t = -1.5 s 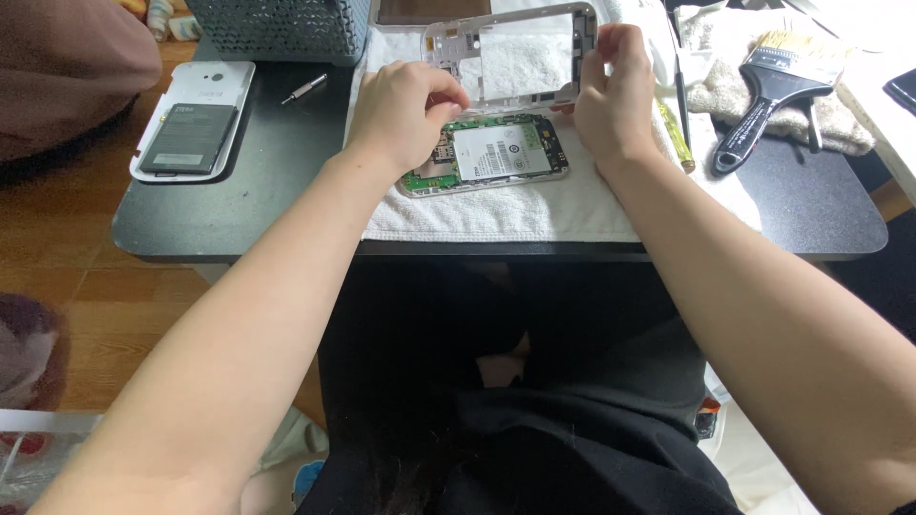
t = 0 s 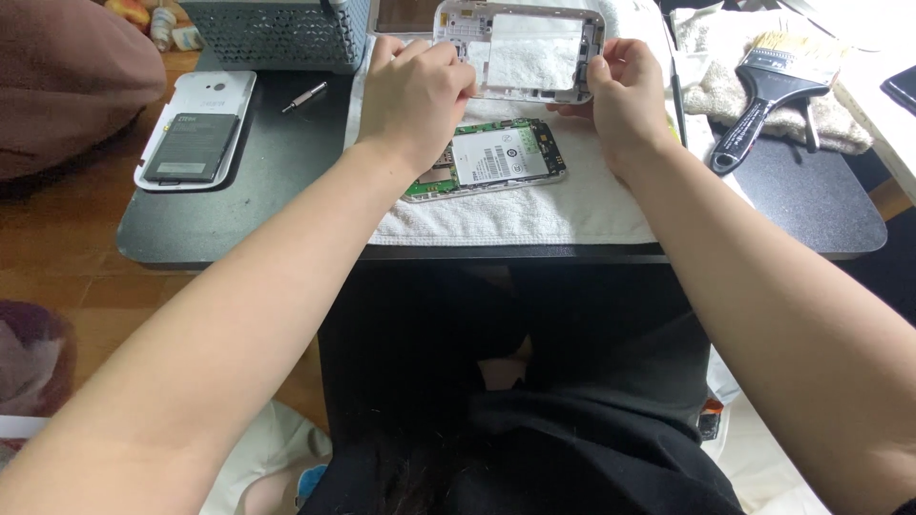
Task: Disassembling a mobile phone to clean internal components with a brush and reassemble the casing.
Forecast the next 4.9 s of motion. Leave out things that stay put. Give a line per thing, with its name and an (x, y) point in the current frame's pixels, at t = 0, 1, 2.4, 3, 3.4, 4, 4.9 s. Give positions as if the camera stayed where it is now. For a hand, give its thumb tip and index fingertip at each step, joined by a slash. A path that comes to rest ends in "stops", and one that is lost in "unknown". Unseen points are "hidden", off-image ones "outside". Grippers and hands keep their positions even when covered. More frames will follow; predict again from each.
left hand: (460, 87)/(466, 98) (441, 104)/(465, 118) (461, 103)/(473, 100) (521, 96)/(491, 105) (527, 71)/(493, 111) (525, 79)/(492, 122) (428, 35)/(428, 34)
right hand: (599, 59)/(599, 58) (593, 63)/(592, 55) (599, 57)/(598, 56) (609, 57)/(603, 54) (613, 57)/(610, 55) stops

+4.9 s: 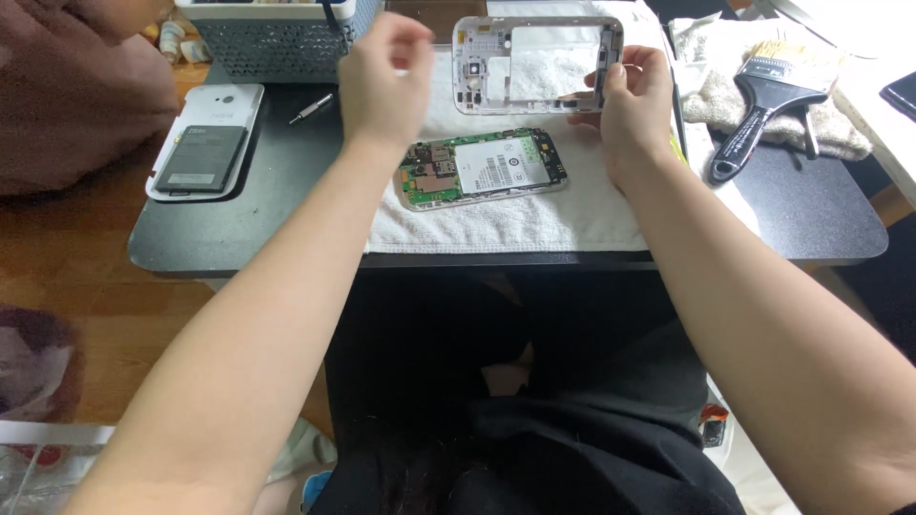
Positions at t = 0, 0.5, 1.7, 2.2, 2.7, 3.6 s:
white plastic phone midframe: (537, 66) (439, 61) (426, 69) (423, 80) stops
phone body with screen and exposed circuit board: (481, 169) (481, 169) (473, 150) (476, 73) (459, 72) (441, 86)
left hand: (432, 48)/(433, 46) (384, 63)/(393, 54) (371, 66)/(381, 60) (368, 74)/(385, 74) (367, 57)/(388, 69) (327, 40)/(367, 91)
right hand: (619, 68)/(616, 61) (499, 105)/(529, 28) (461, 186)/(420, 136) (473, 44)/(448, 35) (444, 48)/(427, 28) (420, 62)/(405, 49)

